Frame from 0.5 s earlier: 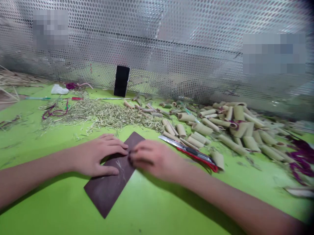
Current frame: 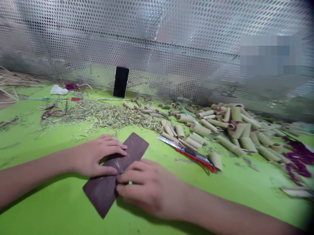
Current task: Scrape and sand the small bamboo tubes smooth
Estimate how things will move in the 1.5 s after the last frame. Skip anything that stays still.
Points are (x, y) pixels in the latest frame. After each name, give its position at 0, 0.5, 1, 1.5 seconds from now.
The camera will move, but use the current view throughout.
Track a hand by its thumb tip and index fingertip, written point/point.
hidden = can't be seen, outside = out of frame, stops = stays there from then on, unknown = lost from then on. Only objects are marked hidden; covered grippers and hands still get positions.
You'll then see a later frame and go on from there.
small bamboo tube: (129, 183) (130, 172) (130, 162) (130, 154)
left hand: (118, 172)/(127, 155) (120, 168)/(126, 151) (122, 76)/(105, 65) (132, 78)/(110, 65)
right hand: (128, 175)/(125, 176) (133, 155)/(129, 153) (134, 155)/(130, 153) (133, 156)/(130, 155)

